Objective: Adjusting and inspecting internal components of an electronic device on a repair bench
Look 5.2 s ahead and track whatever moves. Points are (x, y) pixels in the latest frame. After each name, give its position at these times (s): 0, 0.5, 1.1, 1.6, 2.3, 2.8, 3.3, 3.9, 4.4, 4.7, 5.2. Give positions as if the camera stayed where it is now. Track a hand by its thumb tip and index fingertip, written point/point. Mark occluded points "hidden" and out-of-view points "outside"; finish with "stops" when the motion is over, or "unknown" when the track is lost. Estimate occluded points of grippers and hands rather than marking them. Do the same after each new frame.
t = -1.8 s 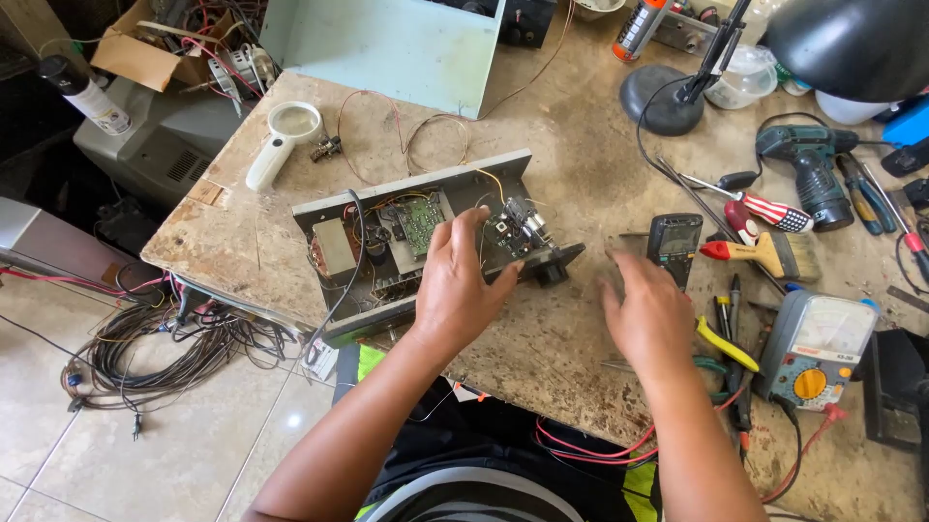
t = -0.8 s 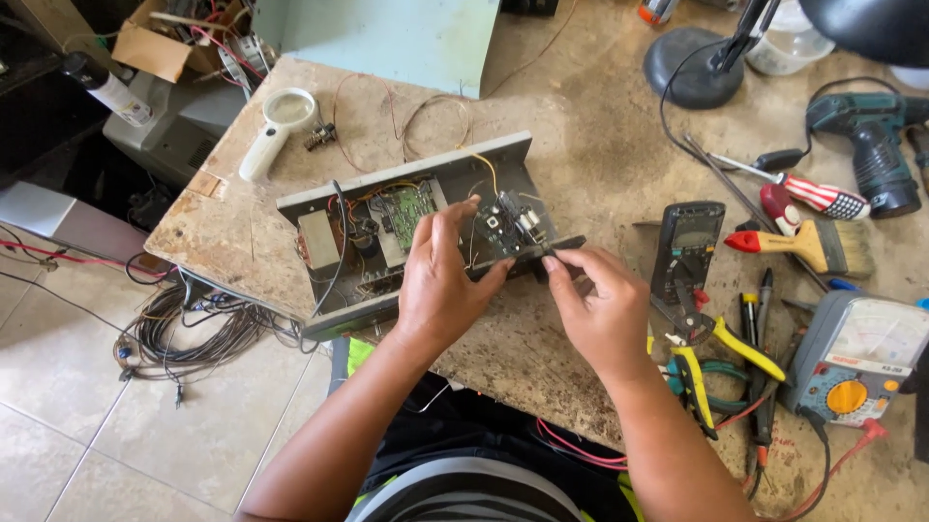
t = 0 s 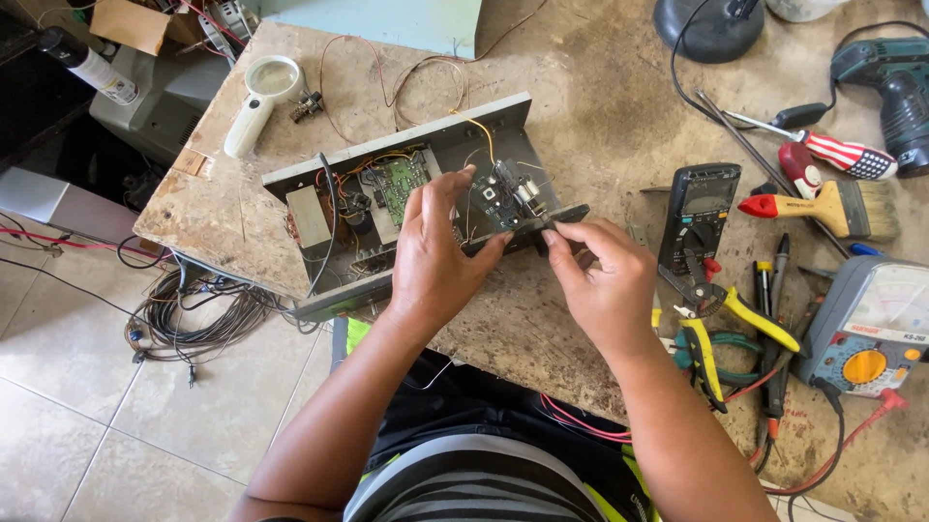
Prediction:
right hand: (548, 233)/(552, 226) (552, 232)/(555, 227) (552, 229)/(551, 230) (549, 234)/(552, 230) (547, 232)/(549, 231) (546, 231)/(550, 228) (540, 237)/(549, 232) (541, 235)/(539, 239) stops

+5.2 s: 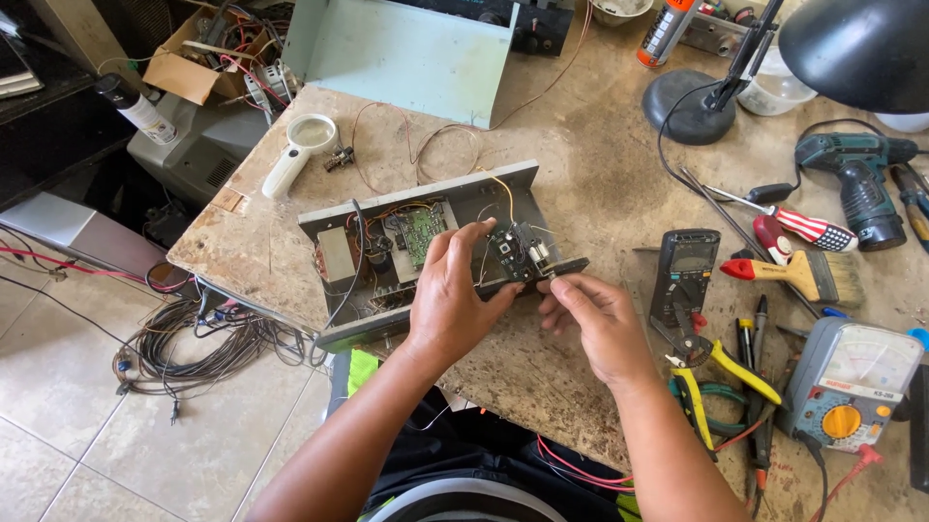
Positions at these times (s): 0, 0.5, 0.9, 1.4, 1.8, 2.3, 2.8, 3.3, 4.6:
small dark circuit board with metal tuner: (520, 252) (519, 254) (514, 253) (505, 252) (505, 251) (497, 246) (489, 244) stops
left hand: (515, 290)/(485, 228) (515, 294)/(488, 225) (508, 297)/(489, 226) (507, 289)/(481, 218) (508, 290)/(480, 218) (507, 286)/(470, 216) (503, 287)/(462, 219) (501, 286)/(458, 217) (497, 288)/(456, 212)
right hand: (557, 283)/(543, 287) (553, 289)/(539, 294) (539, 302)/(529, 305) (568, 280)/(588, 279) (546, 303)/(574, 290) (523, 317)/(548, 309) (419, 348)/(430, 341) stops

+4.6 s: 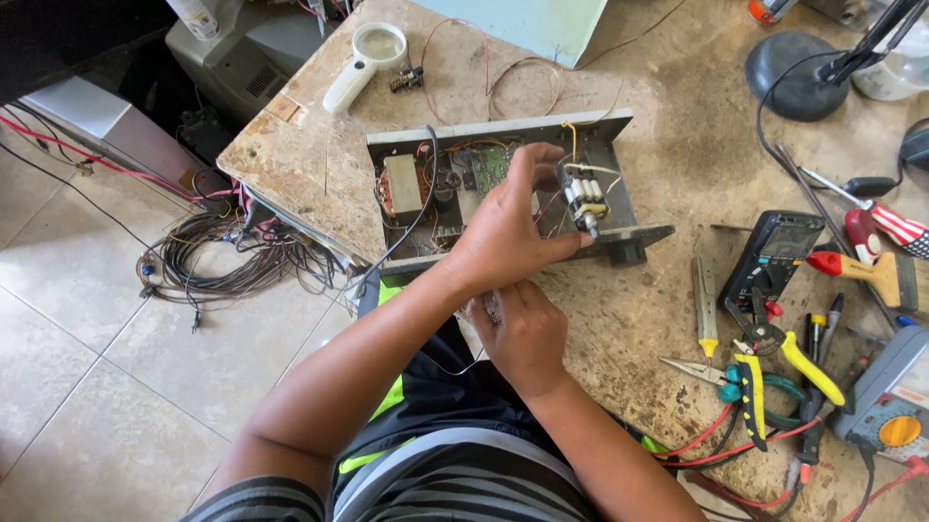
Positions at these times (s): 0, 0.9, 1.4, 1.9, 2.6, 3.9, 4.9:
right hand: (477, 297)/(494, 288) (580, 276)/(596, 268) (608, 273)/(644, 251) (610, 277)/(651, 253) (479, 292)/(493, 287) (451, 298)/(462, 300) (456, 298)/(463, 306)

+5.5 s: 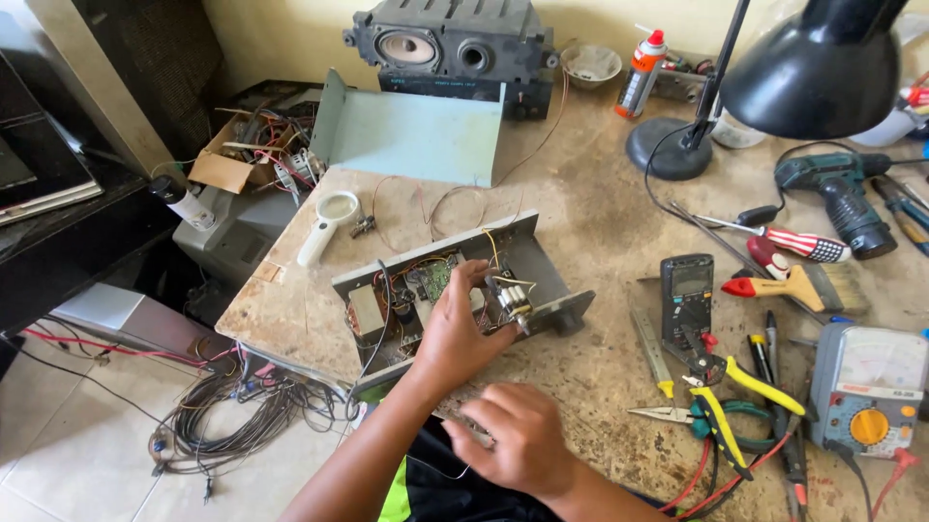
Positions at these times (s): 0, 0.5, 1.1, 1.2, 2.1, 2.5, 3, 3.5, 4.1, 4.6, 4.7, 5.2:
thin yellow wire: (489, 236) (496, 231) (515, 201) (513, 204) (472, 242) stops
left hand: (517, 330)/(483, 266) (513, 331)/(484, 263) (503, 332)/(492, 274) (504, 334)/(495, 274) (505, 324)/(469, 270) (513, 320)/(471, 274) (523, 317)/(491, 278) (525, 318)/(492, 273) (533, 314)/(487, 275) (530, 314)/(486, 292) stops
right hand: (447, 420)/(465, 421) (485, 240)/(501, 264) (496, 221)/(490, 212) (497, 210)/(491, 205) (552, 241)/(548, 231) (547, 299)/(552, 276) stops

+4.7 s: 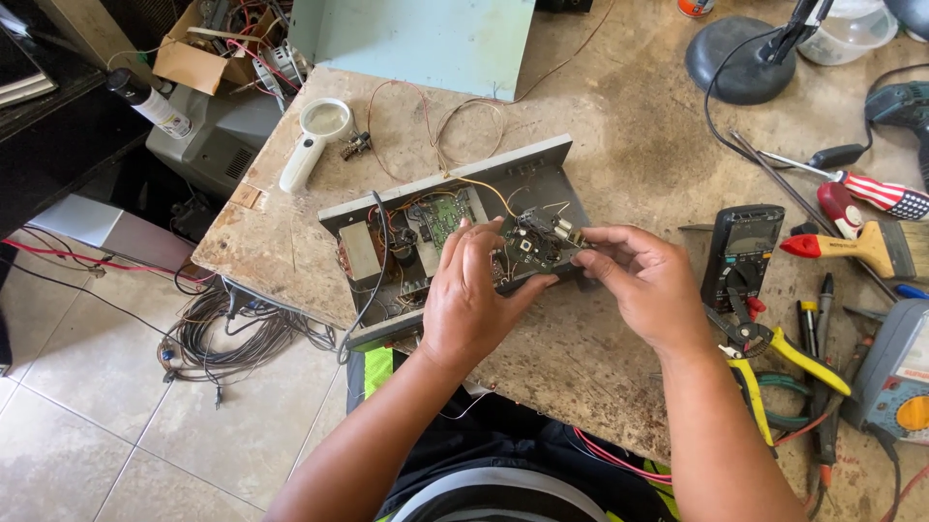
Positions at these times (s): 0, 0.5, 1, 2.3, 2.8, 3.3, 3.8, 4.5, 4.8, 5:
left hand: (557, 276)/(502, 247) (552, 276)/(503, 241) (546, 272)/(491, 231) (546, 273)/(499, 234) (539, 272)/(499, 234) (540, 272)/(501, 237) stops
right hand: (580, 259)/(586, 233) (578, 258)/(586, 230) (588, 248)/(591, 235) (598, 242)/(581, 268) (586, 252)/(580, 260) (579, 256)/(590, 248) (578, 252)/(577, 242) (580, 250)/(577, 248) stops

